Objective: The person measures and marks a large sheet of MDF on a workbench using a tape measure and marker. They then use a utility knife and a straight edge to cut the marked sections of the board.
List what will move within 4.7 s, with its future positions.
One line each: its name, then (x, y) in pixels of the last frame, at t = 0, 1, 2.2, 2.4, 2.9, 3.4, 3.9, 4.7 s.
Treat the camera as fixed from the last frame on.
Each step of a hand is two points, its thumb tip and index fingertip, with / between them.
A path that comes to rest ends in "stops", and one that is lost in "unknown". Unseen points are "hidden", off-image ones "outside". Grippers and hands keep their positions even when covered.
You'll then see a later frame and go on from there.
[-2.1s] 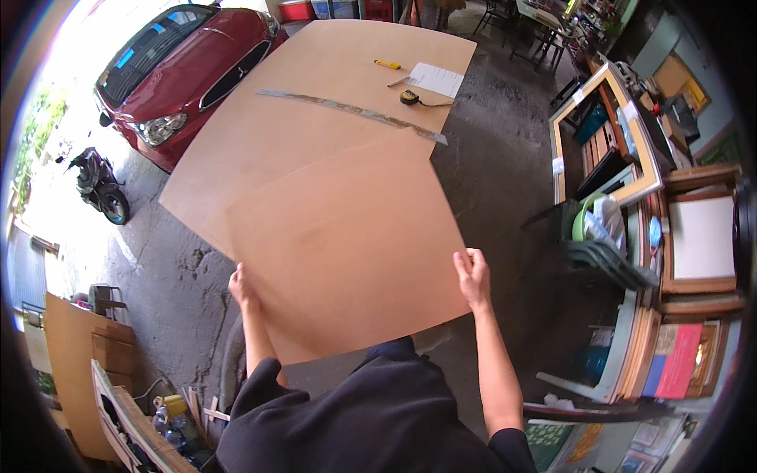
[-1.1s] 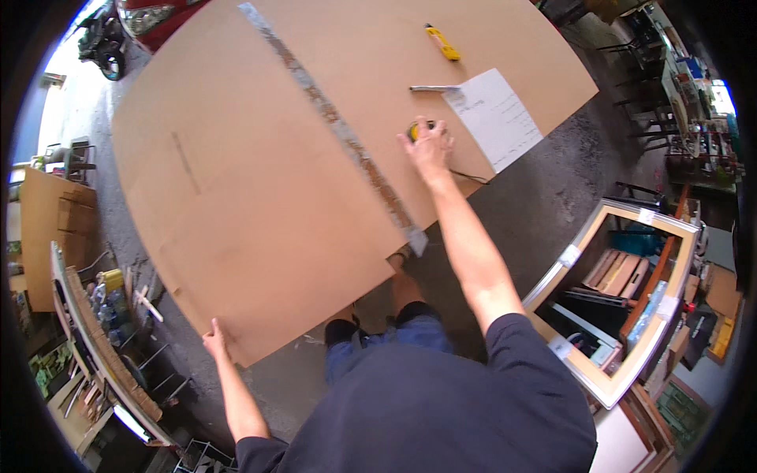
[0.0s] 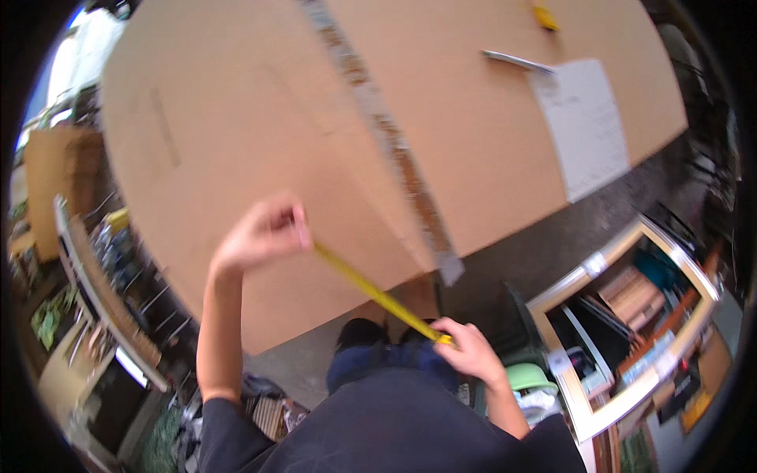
yellow and black tape measure: (447, 341) (430, 332) (480, 230) (471, 216) (479, 175) (473, 168) (472, 189) (498, 144)
left hand: (304, 233)/(296, 224) (232, 91)/(228, 89) (224, 337)/(219, 333) (232, 340)/(225, 340) (238, 337)/(236, 340) (238, 337)/(238, 340) (231, 338)/(230, 338) (325, 163)/(307, 144)
right hand: (433, 346)/(436, 329) (422, 317)/(421, 318) (468, 231)/(475, 231) (466, 216)/(471, 217) (469, 175)/(481, 174) (462, 168)/(474, 165) (462, 189)/(471, 188) (469, 138)/(498, 112)

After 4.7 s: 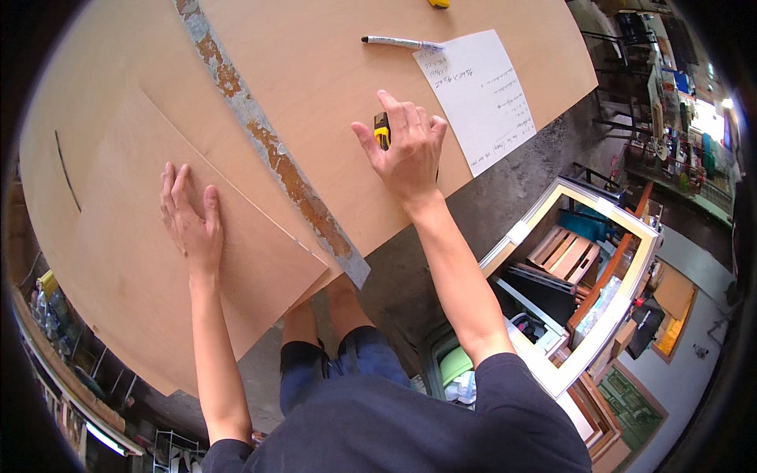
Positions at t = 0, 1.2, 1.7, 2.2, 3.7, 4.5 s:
larger MDF panel: (177, 254) (177, 254) (177, 254) (177, 254) (177, 254) (167, 267)
yellow and black tape measure: (383, 130) (394, 130) (394, 132) (393, 133) (374, 135) (163, 157)
right hand: (352, 131)/(381, 97) (371, 134)/(393, 108) (372, 135)/(393, 106) (373, 133)/(397, 104) (374, 134)/(394, 108) (262, 206)/(291, 172)

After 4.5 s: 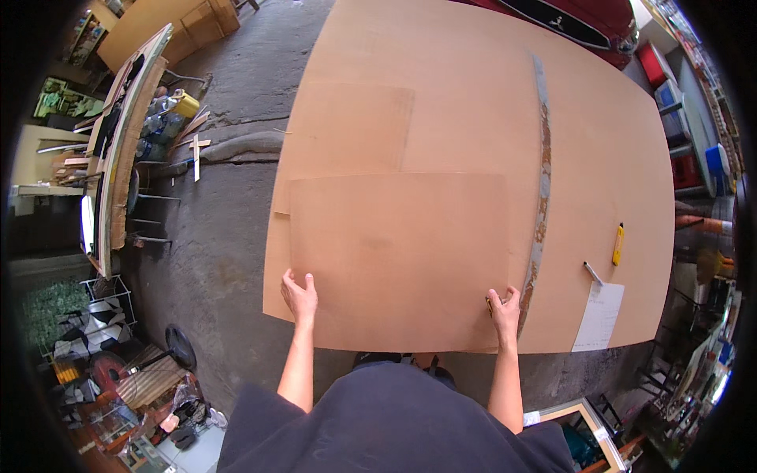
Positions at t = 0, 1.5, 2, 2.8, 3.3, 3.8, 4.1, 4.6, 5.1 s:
larger MDF panel: (400, 260) (150, 318) (191, 167) (410, 108) (445, 121) stops
smaller MDF panel: (351, 132) (346, 165) (356, 214) (362, 248) (375, 278) (390, 305) (390, 305) (390, 305) (347, 306)
long rusty metal ruler: (545, 183) (545, 183) (545, 183) (545, 183) (545, 183) (533, 222) (559, 238) (568, 256) (568, 256)
yellow and black tape measure: (491, 305) (491, 305) (491, 305) (491, 305) (491, 305) (491, 305) (477, 228) (404, 271) (294, 297)
white marker pen: (593, 273) (593, 273) (593, 273) (593, 273) (588, 269) (534, 300) (558, 309) (619, 262) (579, 292)
yellow utility knife: (617, 244) (617, 244) (617, 244) (617, 244) (617, 244) (617, 244) (617, 244) (618, 240) (582, 271)
left hand: (307, 275)/(291, 270) (198, 424)/(201, 408) (189, 278)/(201, 260) (352, 177)/(359, 176) (419, 249)/(400, 217) (464, 270)/(457, 243) (487, 247)/(503, 217) (393, 259)/(400, 243) (297, 277)/(294, 282)
right hand: (491, 291)/(510, 288) (390, 130)/(403, 89) (404, 200)/(423, 147) (438, 327)/(464, 320) (587, 270)/(592, 263) (512, 299)/(530, 288) (546, 309)/(558, 300) (614, 255)/(622, 257) (570, 284)/(582, 280)

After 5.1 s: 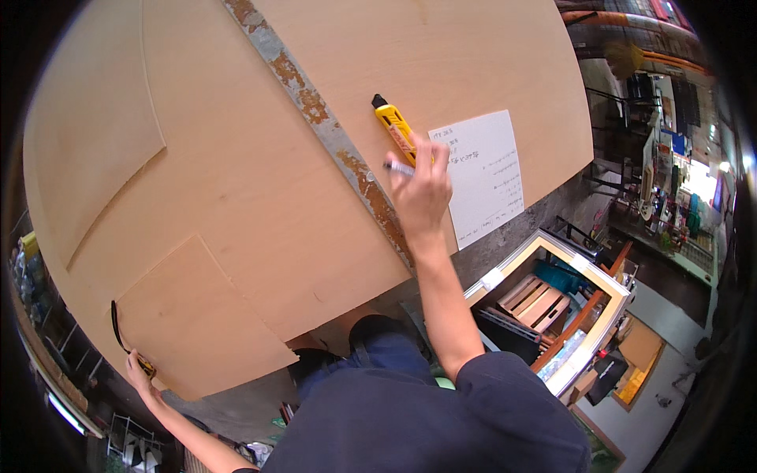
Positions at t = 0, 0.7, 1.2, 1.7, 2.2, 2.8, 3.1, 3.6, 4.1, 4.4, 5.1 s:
smaller MDF panel: (201, 322) (267, 288) stops
yellow and black tape measure: (144, 367) (226, 359) (182, 347) (119, 339) (123, 319) (121, 324) (119, 325) (119, 324) (119, 324) (120, 326) (124, 321)
white marker pen: (405, 169) (284, 372) (296, 343) (357, 204) (352, 201) (355, 196) (365, 201) (375, 216) (416, 273) (297, 303) (179, 308)
small clear marker cap: hidden hidden hidden hidden hidden hidden hidden hidden (352, 211) (338, 203) (338, 203)
left hand: (133, 349)/(138, 352) (202, 379)/(210, 333) (197, 341)/(173, 333) (126, 326)/(113, 328) (134, 304)/(113, 316) (128, 310)/(114, 317) (126, 311)/(114, 318) (126, 310)/(114, 318) (127, 310)/(113, 318) (130, 309)/(116, 315) (138, 302)/(113, 315)
right hand: (388, 160)/(408, 142) (261, 380)/(246, 341) (281, 350)/(274, 337) (356, 201)/(348, 194) (338, 196)/(344, 181) (364, 210)/(363, 191) (370, 217)/(372, 200) (369, 225)/(378, 211) (408, 265)/(420, 253) (276, 298)/(303, 291) (175, 292)/(170, 287)

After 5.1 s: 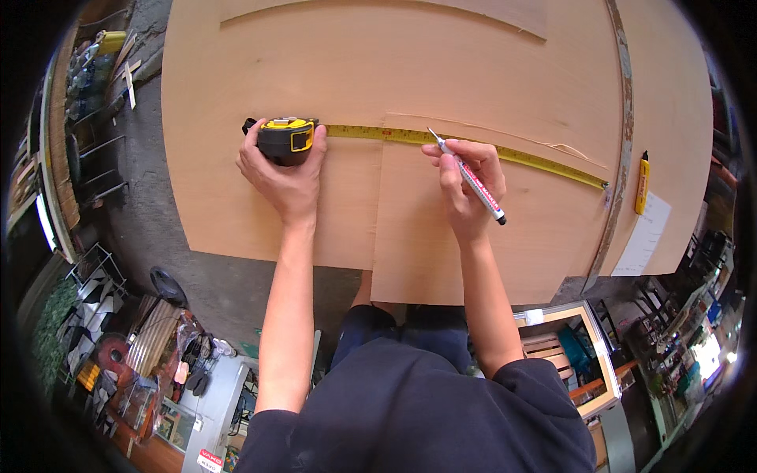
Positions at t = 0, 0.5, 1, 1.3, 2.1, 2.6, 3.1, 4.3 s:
yellow and black tape measure: (285, 138) (292, 140) (292, 142) (291, 141) (291, 141) (290, 141) (291, 142) (293, 186)
white marker pen: (470, 177) (473, 180) (475, 178) (475, 183) (479, 180) (474, 179) (474, 180) (465, 303)
left hand: (323, 130)/(267, 121) (327, 132)/(271, 120) (328, 133)/(271, 122) (326, 132)/(270, 123) (327, 133)/(269, 124) (326, 133)/(270, 122) (328, 133)/(270, 125) (327, 175)/(275, 164)
right hand: (447, 156)/(450, 146) (443, 157)/(440, 161) (445, 158)/(442, 161) (446, 159)/(445, 161) (448, 158)/(446, 162) (445, 157)/(443, 162) (445, 157)/(444, 163) (433, 299)/(456, 278)

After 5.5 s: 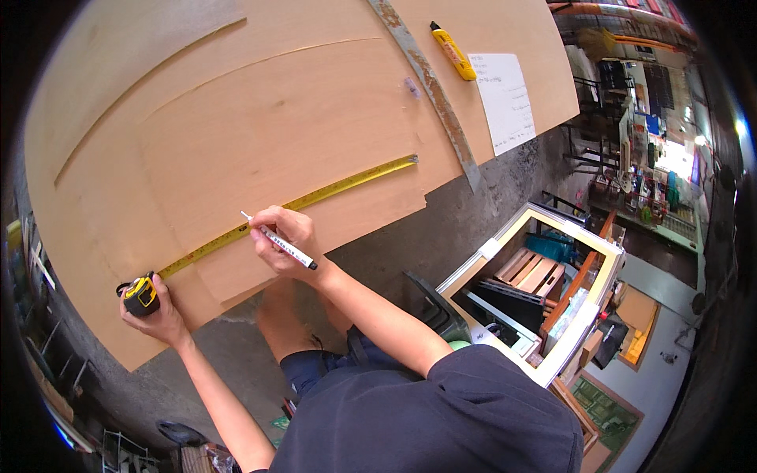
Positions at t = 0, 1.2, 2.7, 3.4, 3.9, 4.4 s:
smaller MDF panel: (290, 154) (290, 154) (290, 154) (293, 159) (296, 188) (280, 184)
yellow and black tape measure: (141, 296) (152, 289) (153, 288) (149, 386) (157, 360) (100, 283)
white marker pen: (282, 244) (267, 257) (296, 199) (357, 74) (395, 161) (380, 212)
left hand: (155, 277)/(129, 290) (170, 270)/(133, 284) (169, 269)/(133, 283) (156, 368)/(136, 379) (157, 338)/(147, 361) (110, 264)/(90, 287)
right hand: (258, 229)/(258, 223) (239, 248)/(239, 248) (271, 182)/(264, 176) (337, 105)/(331, 45) (359, 182)/(396, 131) (351, 203)/(375, 171)

